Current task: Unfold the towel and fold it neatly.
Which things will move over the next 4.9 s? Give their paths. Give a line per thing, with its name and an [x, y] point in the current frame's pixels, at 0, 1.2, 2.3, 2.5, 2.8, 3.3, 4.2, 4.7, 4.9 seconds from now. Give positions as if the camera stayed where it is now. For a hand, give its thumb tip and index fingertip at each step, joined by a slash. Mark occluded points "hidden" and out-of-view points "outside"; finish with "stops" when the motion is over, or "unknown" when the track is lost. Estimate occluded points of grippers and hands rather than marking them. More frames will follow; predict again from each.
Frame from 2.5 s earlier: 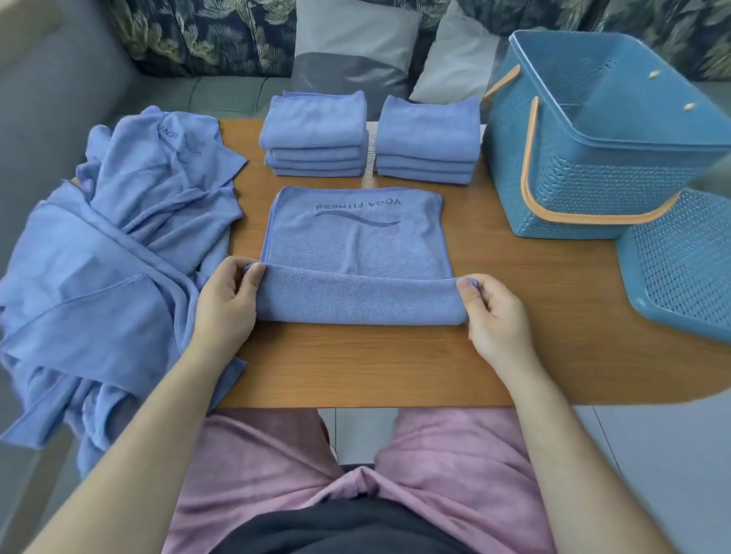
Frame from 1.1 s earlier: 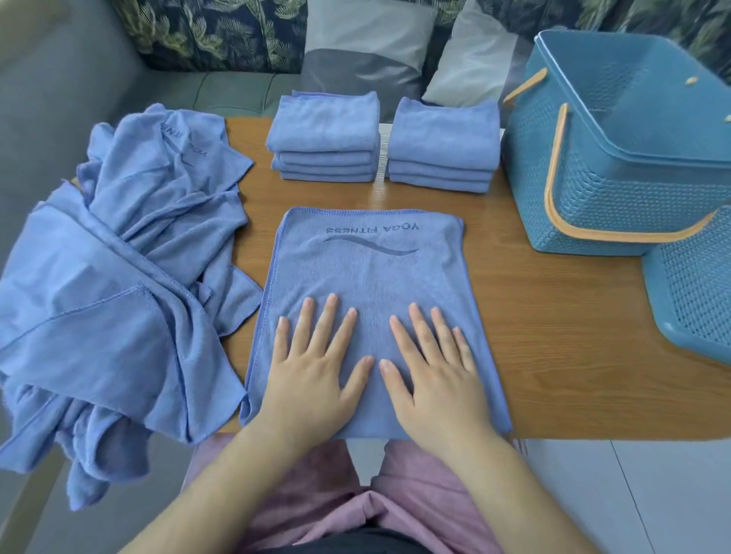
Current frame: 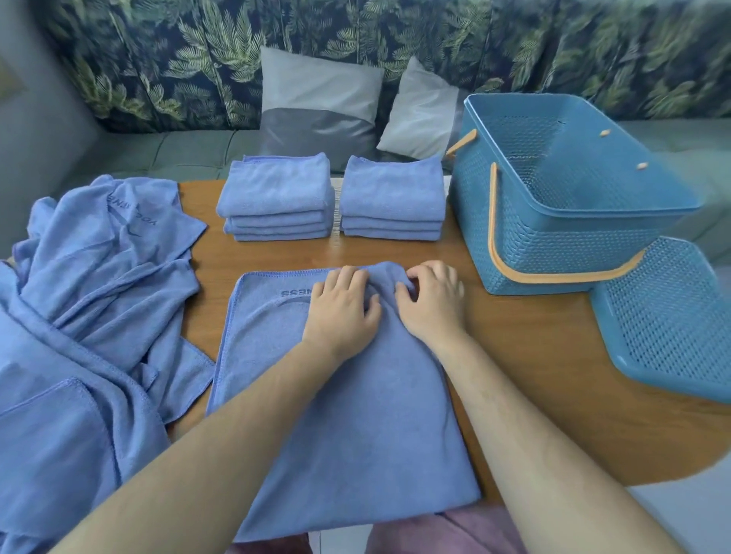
blue Yoga Fitness towel: [348, 394] [352, 395] [330, 383] [332, 382] [332, 381] [333, 324] [331, 394] [336, 374] [336, 367]
left hand: [371, 297]/[364, 288] [374, 301]/[367, 267] [252, 285]/[249, 269] [252, 286]/[250, 282] [241, 284]/[245, 278] [223, 223]/[233, 218] [228, 452]/[228, 459] [331, 374]/[328, 333] [333, 359]/[331, 322]
right hand: [403, 287]/[408, 283] [406, 267]/[403, 261] [374, 291]/[375, 267] [395, 283]/[381, 253] [395, 266]/[390, 261] [427, 217]/[413, 216] [447, 436]/[439, 437] [356, 373]/[355, 330] [344, 357]/[353, 320]

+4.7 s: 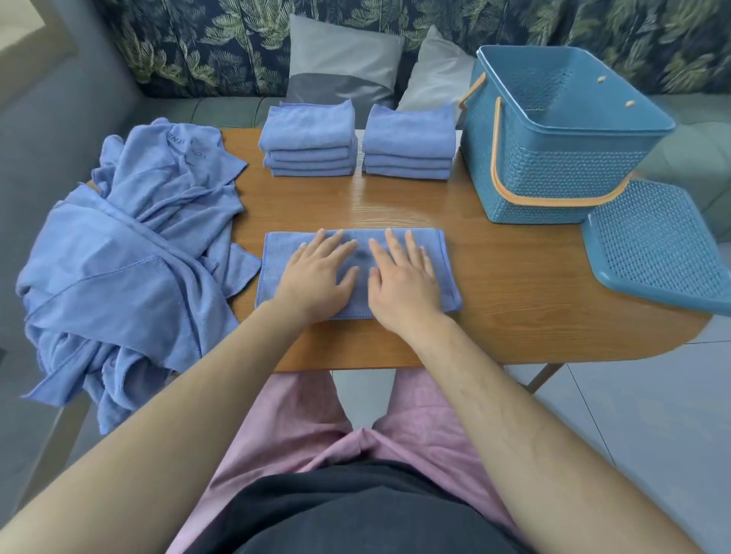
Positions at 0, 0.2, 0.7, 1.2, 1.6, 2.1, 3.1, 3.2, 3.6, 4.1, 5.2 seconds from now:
blue Yoga Fitness towel: [359, 272] [357, 273] [364, 272] [360, 262] [360, 258] [360, 259] [363, 287] [363, 280] [361, 281] [368, 274] [407, 139]
left hand: [355, 270]/[353, 241] [356, 262]/[354, 236] [357, 266]/[370, 238] [359, 274]/[345, 247] [357, 338]/[356, 284] [350, 317]/[348, 309] [305, 279]/[295, 260] [311, 262]/[302, 250] [327, 236]/[324, 228] [341, 274]/[340, 244] [399, 127]/[397, 116]
right hand: [375, 268]/[375, 237] [365, 260]/[373, 236] [380, 244]/[388, 215] [387, 272]/[377, 252] [375, 331]/[371, 300] [378, 335]/[378, 306] [411, 286]/[427, 255] [412, 275]/[412, 262] [393, 260]/[399, 241] [387, 286]/[393, 254] [408, 130]/[413, 113]

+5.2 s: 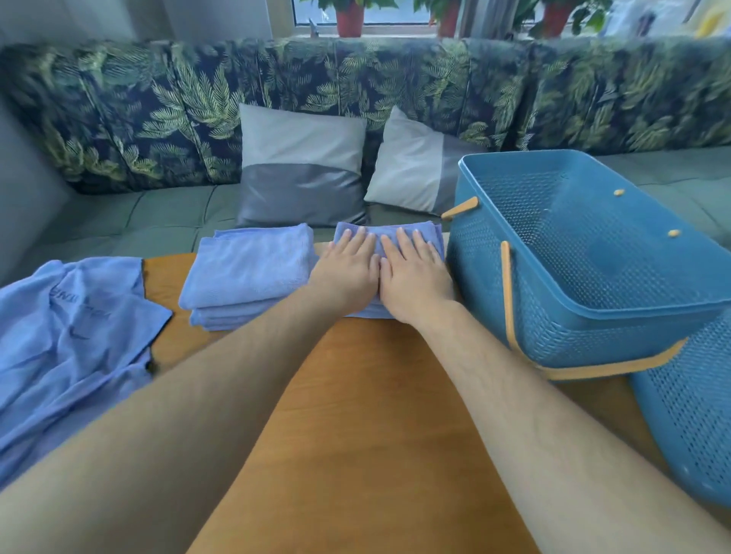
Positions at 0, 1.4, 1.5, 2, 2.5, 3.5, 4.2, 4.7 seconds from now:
blue Yoga Fitness towel: hidden outside outside outside [376, 500] [378, 510] [345, 533] [344, 526]
left hand: [372, 255]/[368, 236] outside outside outside [387, 410]/[388, 397] [295, 393]/[284, 395] [304, 430]/[319, 414] [327, 444]/[335, 453]
right hand: [384, 259]/[387, 233] outside outside [51, 374]/[55, 384] [462, 422]/[463, 423] [467, 413]/[474, 427] [364, 414]/[395, 410] [357, 427]/[385, 404]

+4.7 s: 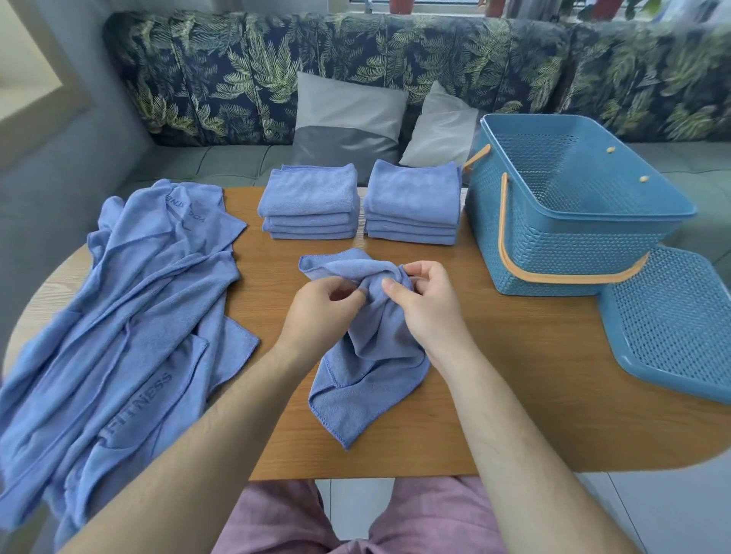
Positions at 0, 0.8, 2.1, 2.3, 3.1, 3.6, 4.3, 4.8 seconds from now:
blue Yoga Fitness towel: [368, 340] [345, 300] [342, 232] [341, 204] [359, 303] [356, 311] [359, 359] [353, 395]
left hand: [361, 290]/[366, 297] [253, 204]/[232, 208] [177, 48]/[168, 14] [208, 63]/[197, 26] [271, 345]/[270, 342] [260, 331]/[272, 348] [332, 384]/[319, 388] [347, 410]/[333, 389]
right hand: [382, 281]/[402, 271] [468, 224]/[461, 214] [521, 56]/[502, 36] [475, 96]/[471, 57] [449, 350]/[448, 342] [459, 335]/[450, 352] [362, 398]/[379, 399] [349, 440]/[360, 394]

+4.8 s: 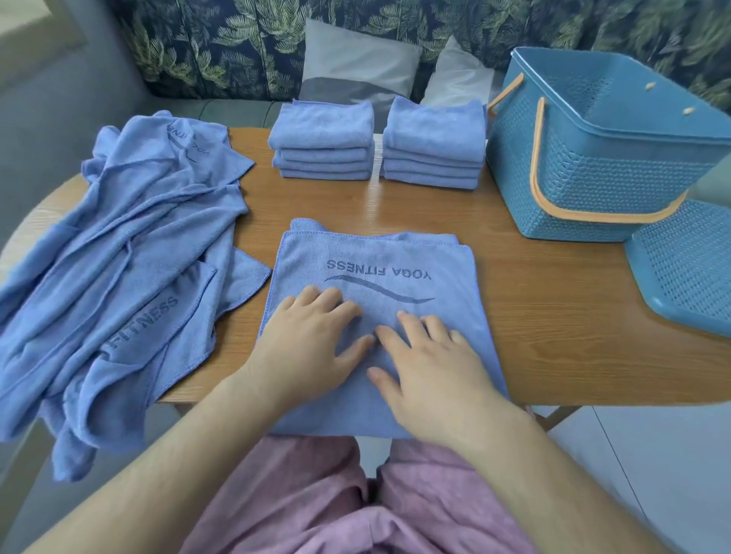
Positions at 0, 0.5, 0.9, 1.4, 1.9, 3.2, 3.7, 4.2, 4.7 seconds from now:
blue Yoga Fitness towel: [375, 323] [370, 337] [364, 342] [365, 339] [371, 338] [367, 320] [368, 314] [371, 291] [362, 106]
left hand: [369, 336]/[353, 318] [356, 278]/[345, 262] [337, 250]/[326, 252] [355, 252]/[339, 225] [335, 248]/[319, 249] [298, 224]/[294, 227] [290, 217]/[288, 216] [279, 183]/[282, 180] [230, 4]/outside
right hand: [371, 367]/[380, 325] [378, 276]/[371, 253] [365, 257]/[372, 255] [369, 254]/[376, 234] [398, 253]/[404, 249] [438, 231]/[437, 234] [436, 226]/[448, 225] [462, 186]/[468, 187] [502, 42]/[505, 21]

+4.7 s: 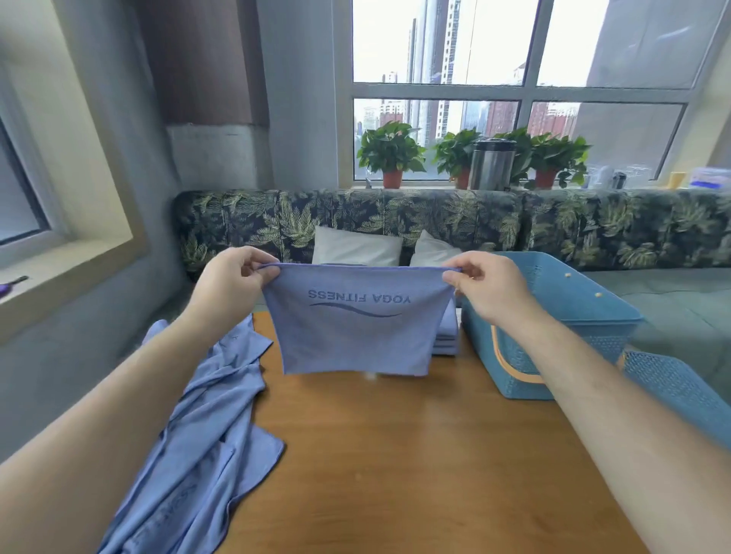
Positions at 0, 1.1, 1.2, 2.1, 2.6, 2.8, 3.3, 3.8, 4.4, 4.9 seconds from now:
blue Yoga Fitness towel: [358, 319] [377, 437] [377, 440] [376, 440] [373, 427] [355, 432] [363, 427] [357, 427] [364, 420] [363, 411]
left hand: [274, 269]/[276, 266] [304, 399]/[312, 400] [303, 406]/[313, 404] [314, 401]/[314, 384] [379, 416]/[391, 395] [368, 412]/[365, 387] [366, 409]/[359, 382] [364, 453]/[358, 414] [380, 501]/[380, 458] [364, 458]/[362, 450]
right hand: [445, 276]/[444, 268] [449, 401]/[435, 403] [444, 411]/[436, 410] [437, 411]/[445, 388] [376, 419]/[391, 395] [371, 408]/[364, 383] [376, 410]/[370, 382] [374, 415]/[357, 397] [381, 443]/[370, 432] [415, 494]/[376, 449]

